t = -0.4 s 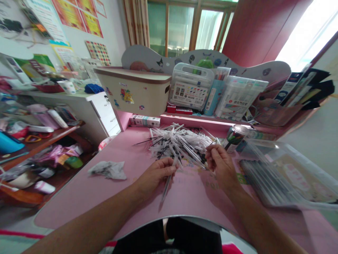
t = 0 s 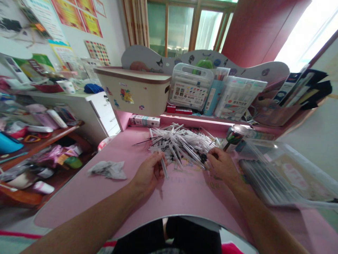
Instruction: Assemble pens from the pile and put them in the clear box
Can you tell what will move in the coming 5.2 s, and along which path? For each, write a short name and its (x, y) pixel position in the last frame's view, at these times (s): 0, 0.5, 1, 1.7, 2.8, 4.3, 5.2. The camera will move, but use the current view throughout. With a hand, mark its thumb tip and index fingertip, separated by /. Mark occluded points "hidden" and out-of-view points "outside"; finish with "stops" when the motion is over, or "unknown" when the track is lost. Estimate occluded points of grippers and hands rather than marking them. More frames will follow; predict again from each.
translucent gel pen: (163, 165) (171, 166) (168, 159) (170, 160) (171, 165) (291, 170) hidden
left hand: (164, 154)/(164, 158) (174, 162)/(171, 159) (170, 157)/(165, 156) (170, 156)/(167, 155) (177, 163)/(174, 164) (187, 185)/(186, 187) (187, 189)/(185, 189)
right hand: (207, 155)/(208, 157) (210, 164)/(208, 164) (189, 171)/(188, 170) (189, 172)/(185, 170) (185, 178)/(186, 180) (285, 155)/(278, 156) (281, 156)/(276, 156)

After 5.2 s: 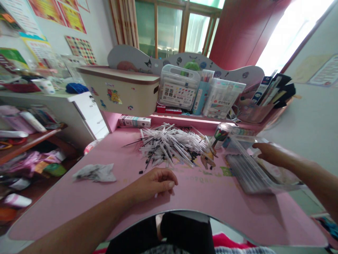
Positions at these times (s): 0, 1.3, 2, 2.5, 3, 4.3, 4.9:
translucent gel pen: hidden hidden (154, 164) (162, 172) (167, 173) (157, 163) (155, 168)
thin black ink refill: hidden hidden hidden (173, 158) (189, 147) hidden hidden
left hand: (177, 185)/(176, 186) (172, 169)/(171, 168) (156, 153)/(159, 161) (167, 162)/(169, 165) (176, 175)/(178, 170) (162, 160)/(163, 154) (156, 156)/(151, 142)
right hand: (260, 149)/(256, 150) (187, 166)/(187, 168) (175, 159)/(174, 163) (179, 161)/(177, 162) (181, 157)/(184, 153) (184, 151)/(180, 149) (175, 161)/(170, 163)

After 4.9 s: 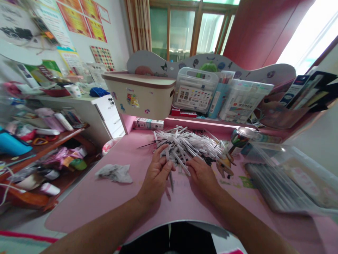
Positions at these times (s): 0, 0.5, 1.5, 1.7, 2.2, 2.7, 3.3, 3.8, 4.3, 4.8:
translucent gel pen: (170, 173) (175, 174) (182, 177) (183, 177) (183, 178) (184, 178) (183, 179) (182, 175) (166, 167) (170, 160)
left hand: (172, 161)/(166, 146) (181, 168)/(181, 164) (189, 180)/(193, 181) (189, 182)/(191, 187) (186, 182)/(187, 189) (186, 183)/(187, 191) (186, 184)/(186, 191) (185, 179)/(186, 186) (166, 154)/(166, 157) (167, 155)/(166, 157)
right hand: (190, 167)/(184, 168) (188, 166)/(185, 168) (192, 171)/(188, 169) (191, 169)/(194, 177) (192, 169)/(196, 177) (193, 168)/(195, 176) (194, 171)/(193, 175) (192, 165)/(191, 175) (182, 173)/(179, 174) (190, 175)/(184, 171)

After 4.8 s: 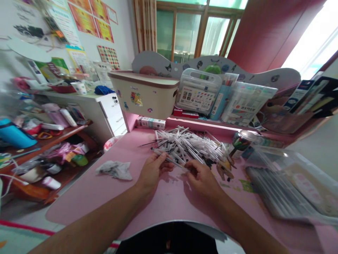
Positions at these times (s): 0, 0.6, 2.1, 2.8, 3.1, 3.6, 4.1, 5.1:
translucent gel pen: (170, 159) (173, 160) (178, 168) (291, 148) (307, 168) hidden hidden hidden
left hand: (168, 154)/(167, 156) (173, 155)/(171, 158) (178, 160)/(178, 164) (183, 168)/(184, 172) (183, 167)/(182, 170) (181, 166)/(180, 169) (170, 154)/(171, 157) (176, 157)/(174, 154)
right hand: (190, 176)/(184, 171) (188, 168)/(187, 168) (185, 172)/(186, 174) (298, 142)/(327, 131) (302, 153)/(305, 148) (290, 168)/(284, 167) (264, 151)/(255, 141) unknown

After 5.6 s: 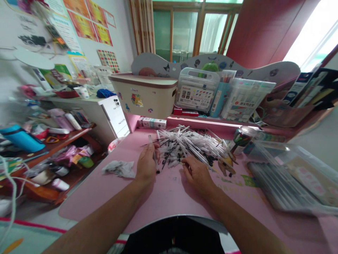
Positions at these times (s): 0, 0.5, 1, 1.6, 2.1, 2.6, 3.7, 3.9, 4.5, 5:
translucent gel pen: (153, 151) (153, 151) (159, 158) (163, 161) (162, 160) (175, 166) (175, 163) (175, 164) (173, 166) (171, 178)
thin black ink refill: hidden hidden hidden hidden (180, 164) (185, 167) (197, 152) (194, 155) hidden hidden
left hand: (154, 144)/(158, 148) (158, 143)/(159, 144) (163, 161)/(163, 164) (164, 167)/(163, 167) (164, 163)/(162, 165) (176, 176)/(175, 176) (179, 163)/(181, 168) (179, 164)/(182, 166) (179, 161)/(184, 151) (182, 168)/(187, 160)
right hand: (185, 167)/(180, 165) (186, 165)/(182, 165) (185, 166)/(182, 166) (184, 166)/(181, 167) (184, 166)/(181, 166) (188, 158)/(187, 156) (206, 145)/(207, 147) (205, 146)/(206, 147) (199, 153)/(195, 148) (217, 164)/(212, 166)

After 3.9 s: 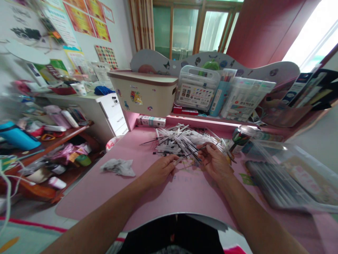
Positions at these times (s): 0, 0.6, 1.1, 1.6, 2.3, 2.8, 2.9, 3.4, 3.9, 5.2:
translucent gel pen: (174, 162) (173, 164) (170, 176) (179, 186) (178, 181) stops
left hand: (178, 163)/(182, 164) (179, 159)/(184, 149) (182, 166)/(187, 159) (190, 178)/(192, 176) (189, 176)/(191, 167) (190, 177)/(192, 169) (190, 178)/(192, 172) (190, 179)/(192, 179) (191, 179)/(191, 179) (190, 182)/(190, 183)
right hand: (205, 144)/(206, 146) (199, 152)/(194, 147) (216, 163)/(212, 164) (210, 160)/(205, 158) (193, 164)/(190, 161) (193, 165)/(189, 162) (192, 165)/(189, 164) (190, 161)/(195, 172) (189, 164)/(195, 173) (189, 170)/(194, 175)

